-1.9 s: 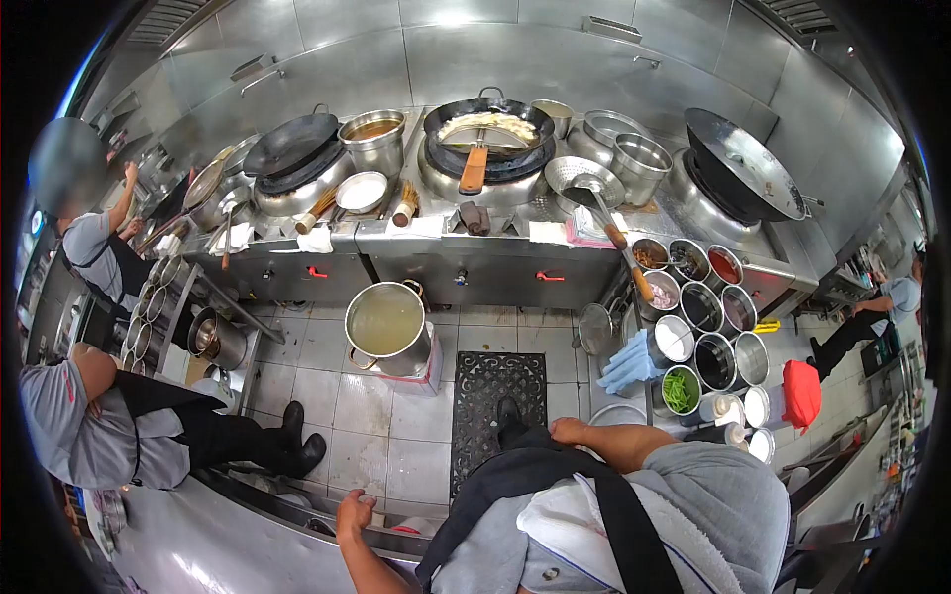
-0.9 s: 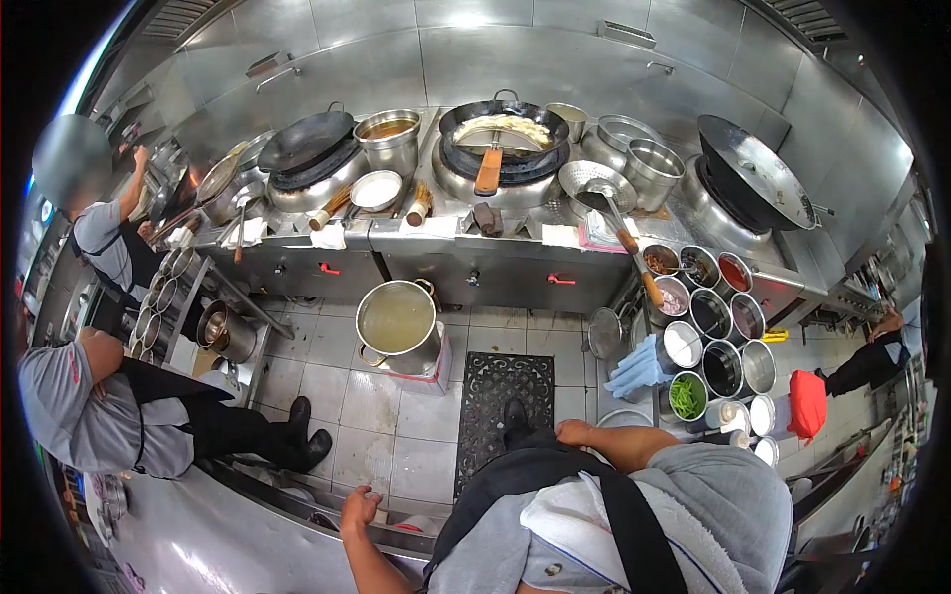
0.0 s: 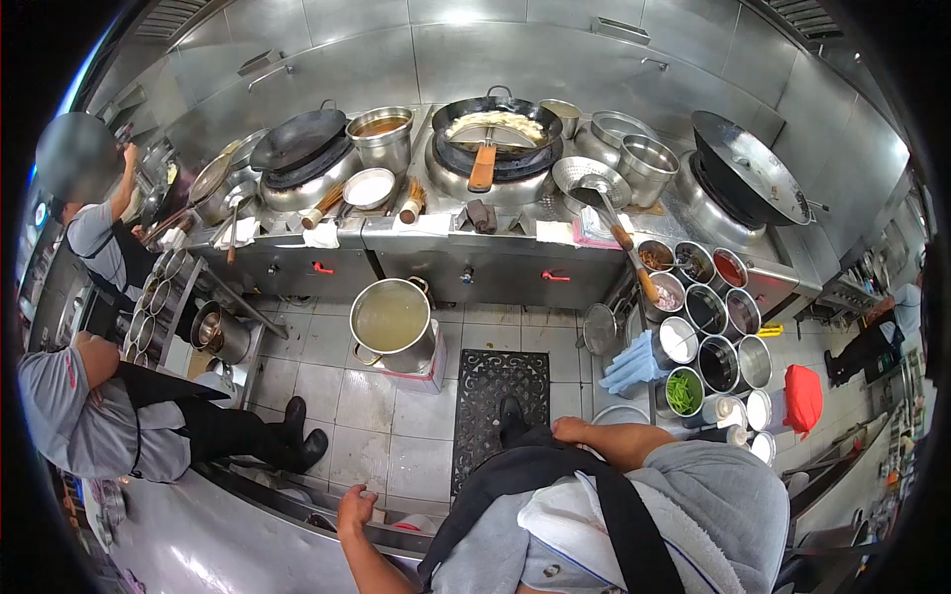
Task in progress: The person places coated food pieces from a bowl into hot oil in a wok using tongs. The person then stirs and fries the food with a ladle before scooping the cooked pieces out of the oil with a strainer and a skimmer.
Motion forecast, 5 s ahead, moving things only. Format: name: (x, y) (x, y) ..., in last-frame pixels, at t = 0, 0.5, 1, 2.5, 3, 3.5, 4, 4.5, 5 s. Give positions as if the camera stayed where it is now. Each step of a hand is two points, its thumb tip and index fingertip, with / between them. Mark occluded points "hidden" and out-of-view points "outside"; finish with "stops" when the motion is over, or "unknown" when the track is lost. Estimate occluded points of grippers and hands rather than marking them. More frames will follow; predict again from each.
right hand: (553, 441)/(552, 436) (552, 440)/(552, 437) (557, 437)/(557, 439) (462, 487)/(470, 476) (454, 496)/(468, 486) (464, 502)/(456, 507) (451, 501)/(459, 501) (463, 490)/(450, 480) (464, 483)/(459, 479)

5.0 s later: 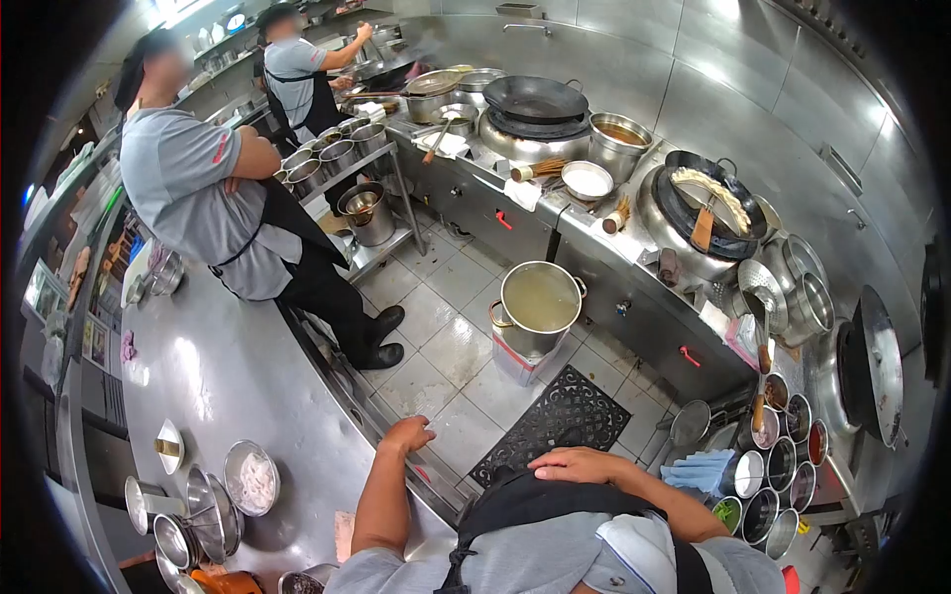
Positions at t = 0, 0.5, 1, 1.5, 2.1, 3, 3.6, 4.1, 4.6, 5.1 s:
right hand: (539, 476)/(531, 470) (563, 448)/(552, 456) (603, 501)/(607, 502) (606, 488)/(606, 492) stops

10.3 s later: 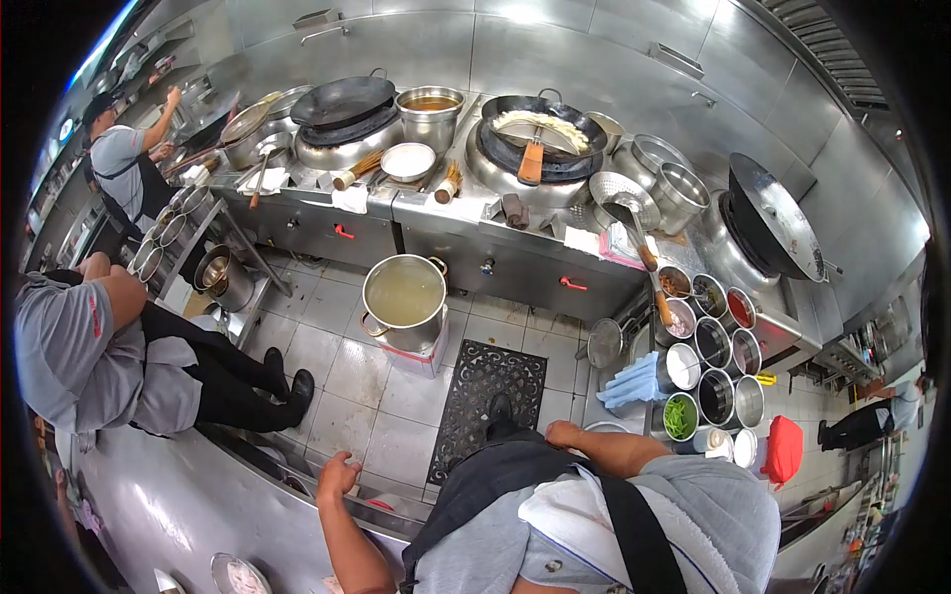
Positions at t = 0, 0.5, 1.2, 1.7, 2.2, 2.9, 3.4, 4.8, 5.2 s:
right hand: (544, 440)/(549, 441) (544, 440)/(547, 441) (544, 440)/(548, 441) (544, 441)/(548, 441) (546, 441)/(549, 441) (544, 438)/(549, 440) (543, 440)/(547, 439) (545, 437)/(550, 439) (563, 429)/(567, 431)

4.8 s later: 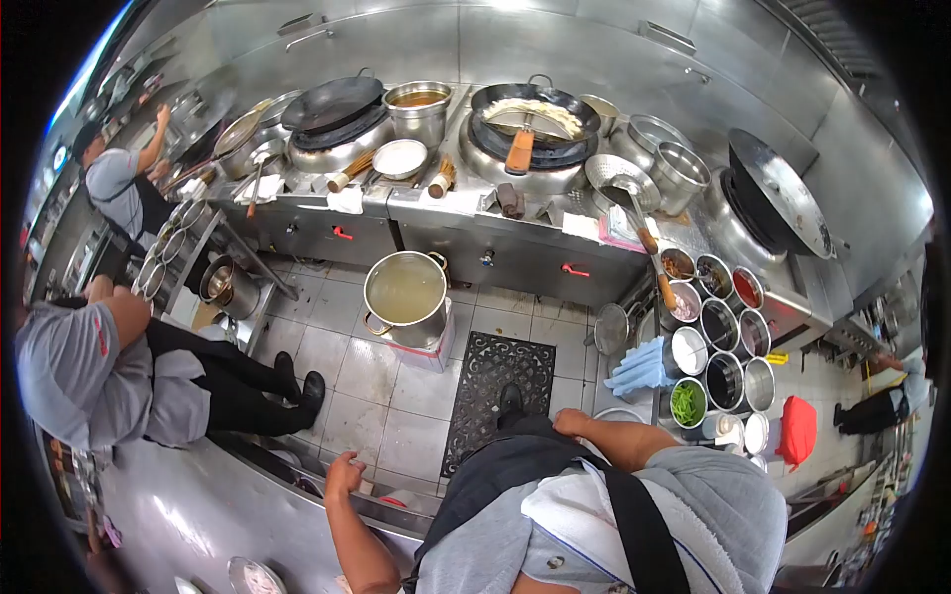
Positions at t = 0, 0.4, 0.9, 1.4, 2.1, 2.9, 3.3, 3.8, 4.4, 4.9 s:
wire mesh strainer with wooden handle: (526, 128) (526, 128) (526, 128) (526, 128) (519, 116) (504, 122) (503, 123) (513, 122) (517, 123) (503, 108)
long steel ladle: (645, 232) (645, 232) (645, 232) (643, 225) (656, 170) (544, 101) (552, 102) (588, 124) (602, 137) (604, 139)
left hand: (364, 464)/(353, 452) (377, 467)/(371, 459) (455, 424)/(450, 424) (491, 162)/(468, 156) (488, 137)/(485, 122) (453, 147)/(456, 133) (453, 147)/(455, 134) (477, 148)/(472, 132) (492, 152)/(483, 135) (472, 135)/(472, 120)
right hand: (552, 428)/(558, 430) (571, 419)/(574, 421) (583, 314)/(578, 313) (667, 272)/(670, 260) (661, 215)/(664, 205) (575, 95)/(564, 88) (583, 102)/(577, 95) (617, 134)/(613, 123) (639, 156)/(633, 146) (643, 156)/(635, 146)

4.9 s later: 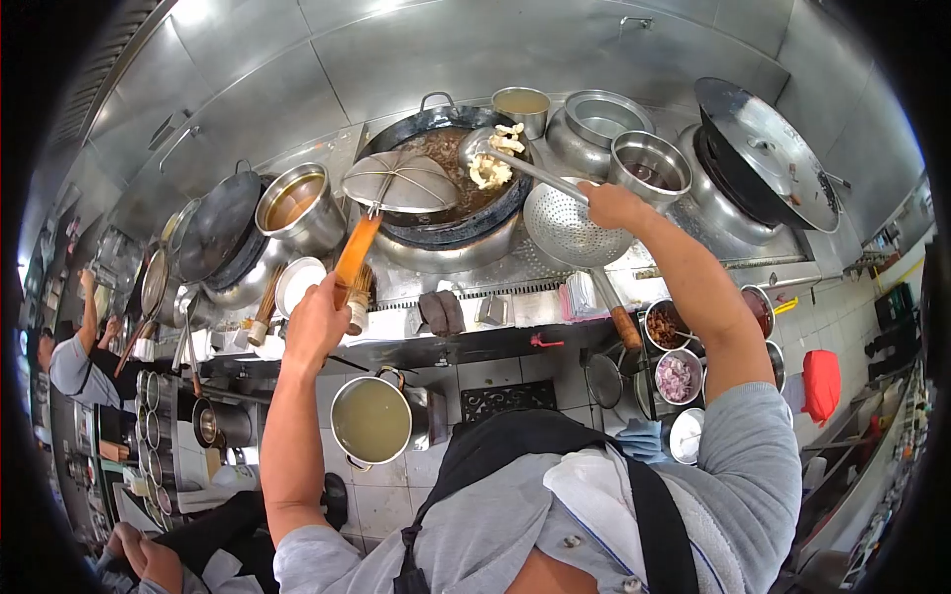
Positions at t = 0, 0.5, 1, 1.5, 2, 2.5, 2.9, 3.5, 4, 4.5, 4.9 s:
wire mesh strainer with wooden handle: (380, 202) (374, 134) (414, 170) (435, 191) (436, 188) (416, 165) (424, 185) (510, 173) (534, 189) (425, 139) (360, 173)
long steel ladle: (538, 174) (538, 175) (530, 160) (552, 192) (519, 207) (487, 101) (484, 138) (622, 219) (643, 255) (621, 208) (496, 170)
batch of pale fried food pieces: (495, 160) (495, 160) (495, 160) (483, 169) (459, 157) (434, 130) (439, 153) (531, 145) (588, 223) stops
left hand: (342, 309)/(335, 277) (375, 264)/(371, 229) (425, 285)/(421, 257) (455, 286)/(449, 261) (448, 283)/(441, 265) (422, 290)/(414, 269) (424, 303)/(419, 279) (501, 330)/(491, 291) (505, 333)/(504, 296) (441, 288)/(426, 248) (363, 279)/(357, 250)
right hand: (600, 208)/(585, 187) (597, 209)/(583, 188) (581, 195)/(574, 181) (574, 241)/(578, 237) (535, 281)/(539, 267) (497, 190)/(496, 163) (502, 198)/(499, 190) (623, 281)/(623, 270) (648, 329)/(647, 311) (636, 297)/(636, 270) (512, 212)/(517, 208)

